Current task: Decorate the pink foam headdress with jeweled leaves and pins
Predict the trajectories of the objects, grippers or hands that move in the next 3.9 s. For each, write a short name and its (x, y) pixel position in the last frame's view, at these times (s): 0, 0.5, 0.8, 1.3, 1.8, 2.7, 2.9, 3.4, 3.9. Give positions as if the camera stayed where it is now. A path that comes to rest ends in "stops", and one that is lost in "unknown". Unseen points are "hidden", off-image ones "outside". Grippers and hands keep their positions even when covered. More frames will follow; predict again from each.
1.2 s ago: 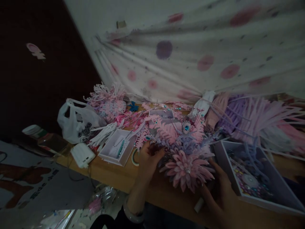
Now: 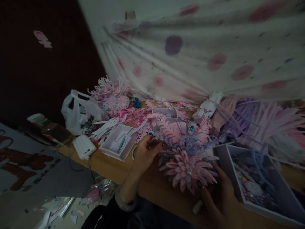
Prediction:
pink leaf with blue jewel: (145, 132) (146, 132) (146, 132) (146, 131) (145, 135) (146, 134) (150, 128) (152, 126) (149, 130)

